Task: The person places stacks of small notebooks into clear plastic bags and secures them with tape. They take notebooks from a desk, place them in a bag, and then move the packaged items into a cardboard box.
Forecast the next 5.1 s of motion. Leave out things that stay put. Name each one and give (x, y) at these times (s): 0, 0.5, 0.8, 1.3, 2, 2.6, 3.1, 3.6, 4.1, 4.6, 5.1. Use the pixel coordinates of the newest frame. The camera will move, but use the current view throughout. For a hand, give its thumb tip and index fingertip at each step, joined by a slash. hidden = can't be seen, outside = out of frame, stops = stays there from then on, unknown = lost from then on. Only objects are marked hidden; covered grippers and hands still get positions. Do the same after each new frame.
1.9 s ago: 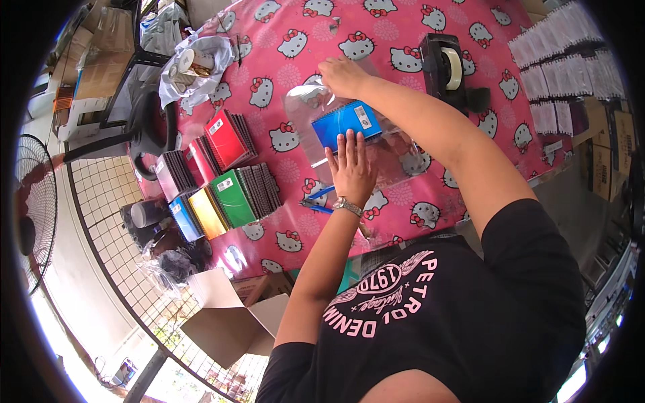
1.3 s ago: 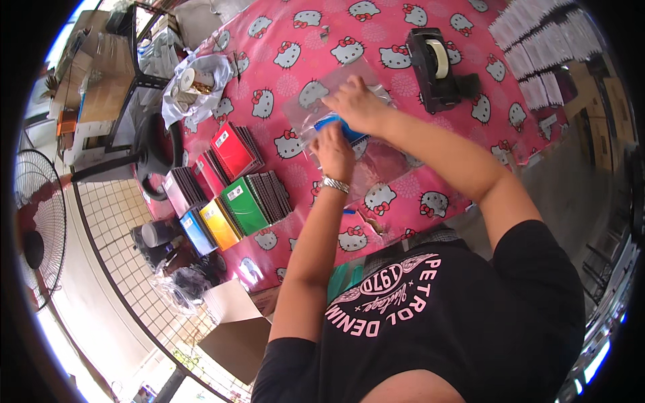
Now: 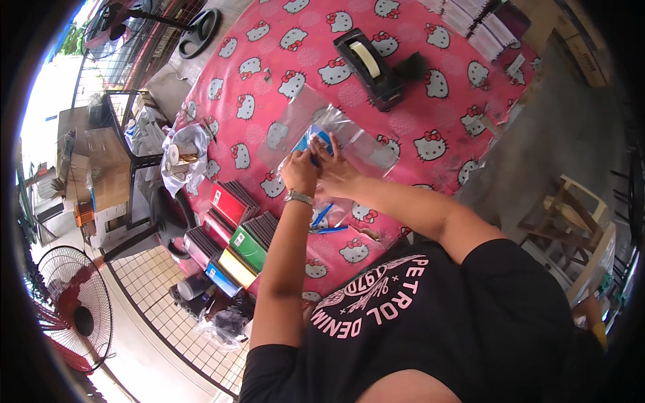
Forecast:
stack of small spiral notebooks with blue top cover: (316, 147) (312, 149) (313, 150) (312, 156) (312, 153) (342, 176) (341, 171) (338, 175) (347, 169) stops
clear plastic wrapping sheet: (316, 144) (312, 147) (313, 148) (308, 154) (312, 154) (342, 173) (340, 168) (338, 172) (347, 167) (347, 169) (343, 171)
left hand: (308, 159)/(310, 155) (317, 165)/(305, 149) (325, 170)/(307, 150) (325, 170)/(314, 153) (279, 144)/(290, 158) (317, 181)/(326, 164) (335, 176)/(336, 166) (343, 193)/(341, 184) (345, 184)/(336, 181) (344, 185)/(333, 169) (338, 189)/(322, 175)
right hand: (315, 188)/(307, 155) (390, 85)/(389, 90) (390, 119)/(390, 120) (322, 156)/(323, 143) (326, 167)/(325, 168) (361, 165)/(348, 150) (351, 170)/(346, 162) (358, 188)/(359, 179) (381, 93)/(386, 96) (371, 132)/(372, 133) (339, 163)/(338, 139)

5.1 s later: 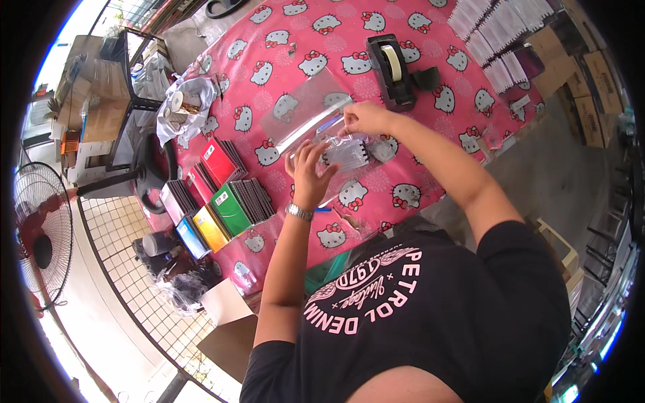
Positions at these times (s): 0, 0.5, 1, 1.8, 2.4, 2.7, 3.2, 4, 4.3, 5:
stack of small spiral notebooks with blue top cover: (345, 154) (334, 160) (334, 155) (332, 157) (329, 159) (330, 154) (333, 156) (335, 153) (348, 149) (539, 71)
clear plastic wrapping sheet: (345, 152) (332, 157) (334, 153) (332, 155) (329, 158) (330, 153) (333, 155) (335, 152) (348, 148) (539, 71)
left hand: (335, 168)/(324, 151) (332, 184)/(322, 165) (290, 160)/(290, 147) (321, 155)/(321, 145) (328, 174)/(329, 167) (333, 167)/(323, 164) (327, 167)/(319, 150) (328, 164)/(322, 148) (343, 167)/(336, 145) (310, 188)/(311, 178)
right hand: (342, 144)/(346, 123) (359, 168)/(339, 134) (354, 131)/(350, 116) (339, 151)/(335, 144) (346, 172)/(346, 162) (338, 157)/(343, 155) (408, 99)/(407, 101) (347, 146)/(342, 128) (360, 167)/(354, 128) (542, 66)/(537, 68)

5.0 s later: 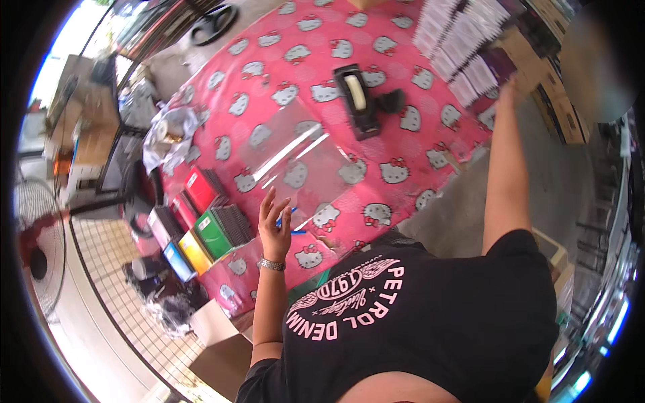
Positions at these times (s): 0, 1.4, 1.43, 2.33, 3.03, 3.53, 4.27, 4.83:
stack of assorted colored spiral notebooks: hidden (154, 220) (156, 219) (194, 260) (237, 284) (226, 285) (238, 302) (263, 232)
left hand: (285, 211)/(285, 201) (159, 227)/(158, 222) (161, 231)/(158, 225) (193, 274)/(197, 259) (218, 287)/(222, 274) (226, 291)/(229, 279) (229, 310)/(230, 297) (263, 235)/(254, 220)
right hand: (509, 75)/(506, 79) (163, 224)/(168, 208) (162, 229)/(168, 214) (181, 249)/(174, 225) (207, 294)/(206, 291) (188, 236)/(184, 225) (173, 254)/(169, 242) (280, 237)/(263, 191)

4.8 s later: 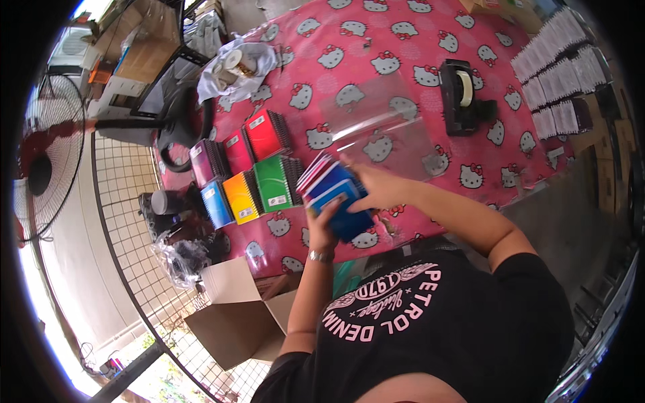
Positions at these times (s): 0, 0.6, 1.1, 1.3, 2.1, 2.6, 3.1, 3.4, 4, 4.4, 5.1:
stack of assorted colored spiral notebooks: (337, 198) (400, 168) (397, 168) (391, 139) (383, 127) stops
clear plastic wrapping sheet: (379, 133) (379, 133) (379, 133) (379, 133) (389, 140) (386, 140) (388, 134) (385, 129) (380, 124) (375, 120) (375, 118)
left hand: (332, 202)/(322, 183) (405, 188)/(386, 154) (394, 186)/(389, 155) (375, 146)/(367, 130) (353, 118)/(345, 113) (342, 199)/(341, 193) (358, 175)/(358, 167) (330, 148)/(320, 141) (401, 166)/(388, 139) stops
right hand: (352, 210)/(344, 155) (400, 175)/(407, 146) (409, 186)/(401, 146) (409, 138)/(407, 131) (384, 189)/(385, 182) (377, 187)/(380, 184) (380, 172)/(379, 163) (415, 113)/(414, 111) (379, 122)/(375, 116) (366, 94)/(367, 93) (368, 89)/(367, 88)

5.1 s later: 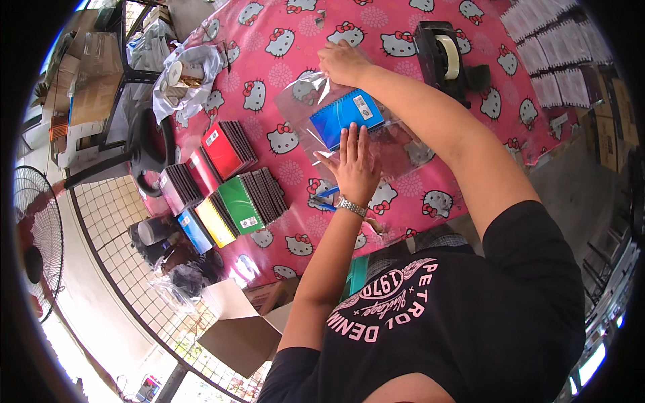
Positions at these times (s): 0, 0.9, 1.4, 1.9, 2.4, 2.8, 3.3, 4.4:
stack of assorted colored spiral notebooks: (347, 119) (350, 115) (348, 120) (360, 115) (357, 120) (357, 124) (365, 128) (358, 128)
clear plastic wrapping sheet: (339, 109) (341, 106) (341, 106) (352, 103) (351, 114) (354, 117) (359, 121) (352, 123)
left hand: (377, 157)/(362, 128) (346, 136)/(349, 125) (296, 141)/(297, 128) (340, 120)/(339, 105) (356, 123)/(355, 121) (346, 122)/(352, 118) (342, 120)/(345, 119) (354, 145)/(352, 121)
right hand: (328, 71)/(327, 70) (330, 72)/(329, 72) (352, 123)/(348, 120) (401, 108)/(397, 103) (333, 164)/(340, 130) (338, 187)/(338, 167) (344, 183)/(341, 150) (452, 111)/(450, 114)

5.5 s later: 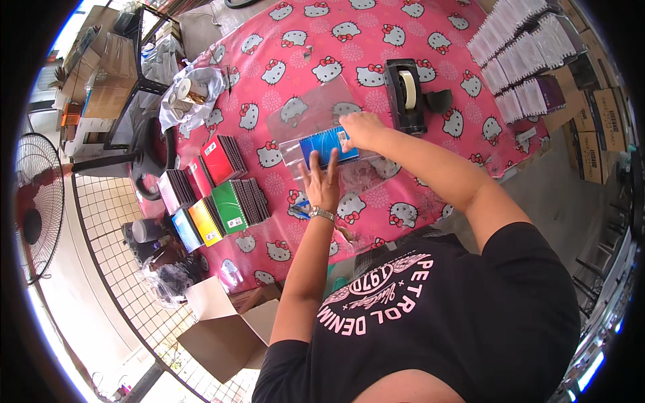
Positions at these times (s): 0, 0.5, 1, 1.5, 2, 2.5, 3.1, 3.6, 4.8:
stack of assorted colored spiral notebooks: (329, 148) (336, 170) (335, 176) (338, 174) (334, 166) (331, 169) (335, 170) (333, 175) (344, 175)
clear plastic wrapping sheet: (326, 147) (335, 165) (335, 172) (338, 170) (334, 163) (331, 167) (334, 168) (330, 173) (344, 172)
left hand: (336, 171)/(333, 150) (315, 180)/(319, 163) (322, 176)/(323, 161) (318, 194)/(331, 178) (331, 178)/(322, 175) (327, 179)/(319, 164) (328, 175)/(304, 147) (330, 195)/(321, 178) (331, 168)/(335, 161)
right hand: (347, 147)/(350, 128) (348, 144)/(348, 158) (341, 168)/(335, 158) (357, 193)/(352, 182) (347, 164)/(352, 159) (415, 155)/(415, 156) (328, 158)/(344, 145) (362, 188)/(339, 146) (352, 170)/(348, 161)

